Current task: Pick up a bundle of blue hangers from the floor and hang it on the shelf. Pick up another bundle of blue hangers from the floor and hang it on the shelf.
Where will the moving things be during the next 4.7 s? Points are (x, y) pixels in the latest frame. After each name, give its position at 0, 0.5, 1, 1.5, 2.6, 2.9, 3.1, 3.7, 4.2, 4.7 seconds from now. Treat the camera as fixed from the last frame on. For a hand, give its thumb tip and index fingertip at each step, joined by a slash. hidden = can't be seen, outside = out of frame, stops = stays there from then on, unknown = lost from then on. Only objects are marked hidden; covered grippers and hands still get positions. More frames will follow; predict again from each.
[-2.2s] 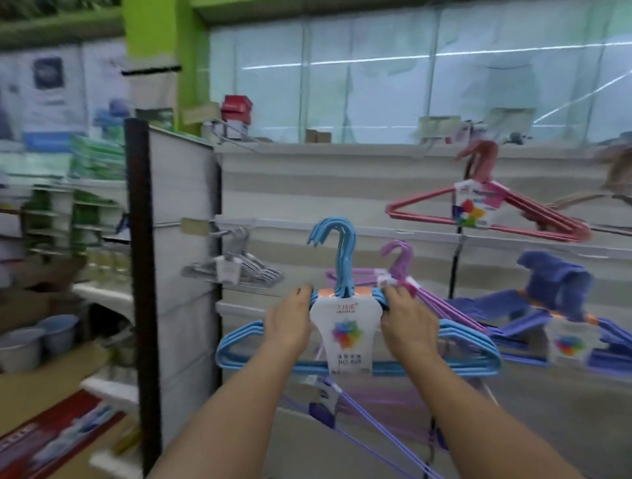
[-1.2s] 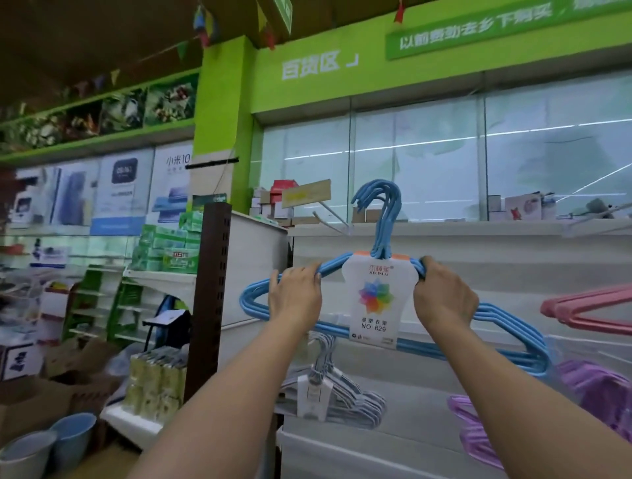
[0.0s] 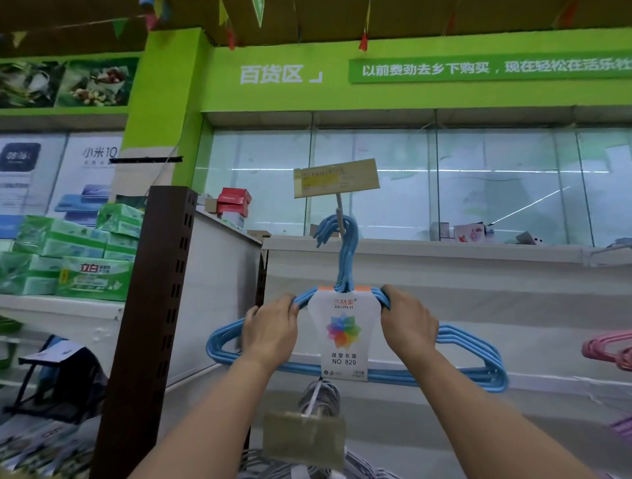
left hand: (290, 299)/(297, 302) (307, 299)/(301, 312) (299, 304)/(299, 288) (296, 323)/(296, 298) outside outside outside unknown
right hand: (388, 295)/(381, 298) (381, 313)/(381, 296) (368, 297)/(374, 294) (371, 314)/(388, 299) outside unknown

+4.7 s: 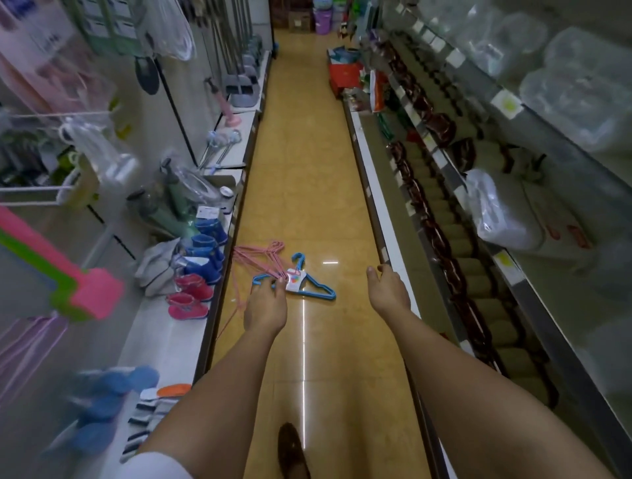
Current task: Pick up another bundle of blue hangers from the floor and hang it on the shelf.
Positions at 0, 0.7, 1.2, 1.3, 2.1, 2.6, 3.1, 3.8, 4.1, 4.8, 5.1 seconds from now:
bundle of blue hangers: (295, 281) (295, 281) (295, 281) (295, 281) (296, 280) (300, 284) (321, 293) (310, 258) (301, 221) (241, 137) (188, 160)
left hand: (278, 276)/(274, 278) (271, 220)/(267, 226) (295, 235)/(293, 240) (295, 250)/(292, 252) (295, 285)/(286, 280) (294, 283)/(292, 285) (305, 292)/(301, 283) (289, 255)/(291, 253) (277, 218)/(280, 216) (202, 132)/(202, 130) (140, 158)/(138, 158)
right hand: (371, 264)/(380, 264) (323, 211)/(331, 212) (331, 222)/(336, 223) (330, 234)/(335, 234) (312, 279)/(316, 278) (317, 282)/(318, 281) (336, 289)/(338, 290) (323, 246)/(322, 245) (317, 206)/(315, 205) (256, 104)/(253, 103) (200, 113)/(194, 113)

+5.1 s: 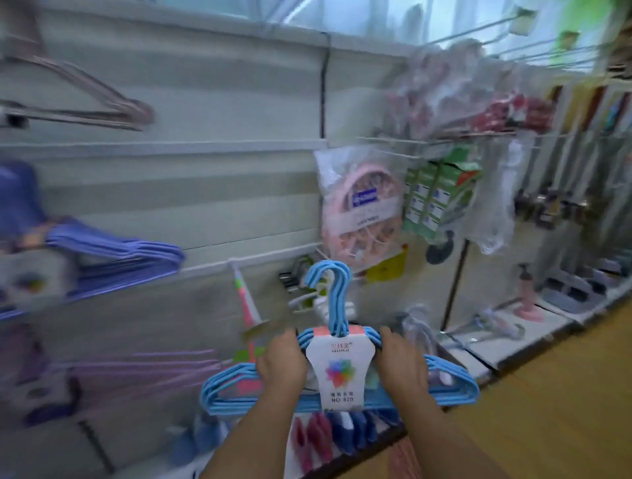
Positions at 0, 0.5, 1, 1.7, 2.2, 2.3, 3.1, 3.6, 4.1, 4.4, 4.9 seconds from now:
bundle of blue hangers: (340, 368) (148, 391) outside hidden hidden hidden hidden hidden hidden hidden hidden
left hand: (294, 344)/(296, 341) (71, 390)/(84, 382) outside unknown
right hand: (382, 342)/(380, 336) (198, 341)/(198, 339) outside outside unknown

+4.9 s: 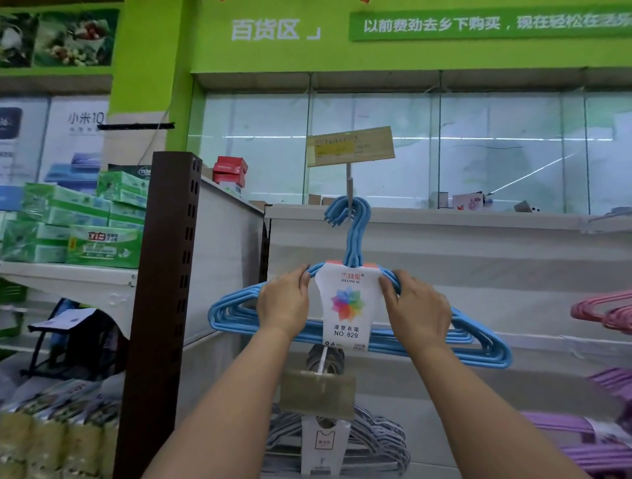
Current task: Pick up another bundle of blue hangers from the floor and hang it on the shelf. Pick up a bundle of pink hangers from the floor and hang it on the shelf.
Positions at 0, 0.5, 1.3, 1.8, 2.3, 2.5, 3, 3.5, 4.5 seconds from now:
bundle of blue hangers: (348, 304) (350, 305) (359, 314) (359, 314) hidden hidden hidden hidden hidden
left hand: (304, 269)/(305, 261) (290, 295)/(288, 274) outside outside unknown
right hand: (385, 274)/(394, 278) (389, 295)/(410, 281) outside outside unknown

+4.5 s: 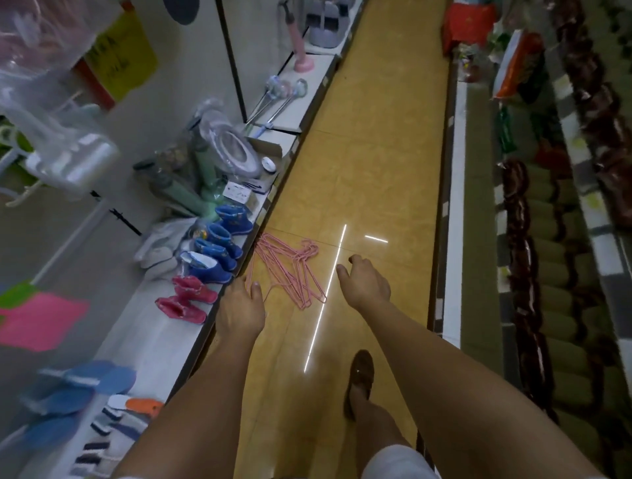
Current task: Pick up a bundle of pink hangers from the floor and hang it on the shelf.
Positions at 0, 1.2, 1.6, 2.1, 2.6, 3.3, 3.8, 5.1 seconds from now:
bundle of thin pink hangers: (290, 270) (290, 270) (284, 270) (284, 271) (286, 273) (291, 272) (294, 275) (300, 278)
left hand: (253, 280)/(242, 275) (254, 325)/(242, 315) (256, 319)/(246, 306) (251, 313)/(252, 311) (272, 298)/(270, 296) (295, 279)/(295, 278) (297, 272)/(307, 279) (290, 275)/(281, 266)
right hand: (341, 262)/(351, 260) (291, 284)/(296, 278) (291, 295)/(292, 292) (292, 295)/(294, 293) (298, 290)/(298, 285) (305, 287)/(317, 275) (296, 286)/(305, 285) (314, 275)/(316, 272)

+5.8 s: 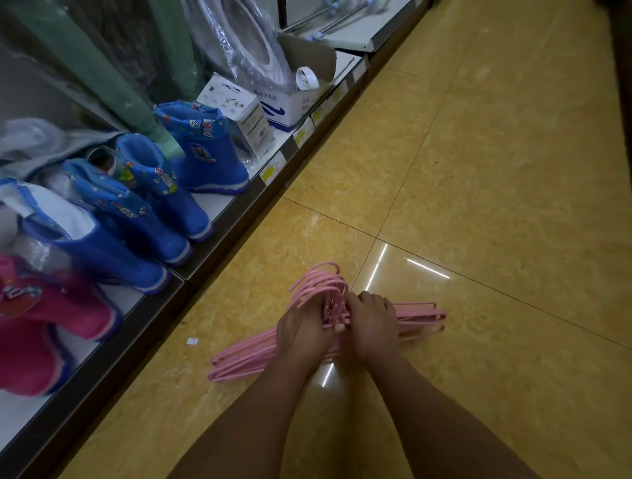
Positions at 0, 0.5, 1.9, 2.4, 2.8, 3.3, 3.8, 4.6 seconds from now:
bundle of thin pink hangers: (334, 326) (337, 215) hidden hidden hidden hidden hidden hidden
left hand: (332, 307)/(332, 297) (232, 221)/(243, 188) unknown
right hand: (350, 312)/(344, 294) (414, 202)/(392, 178) unknown

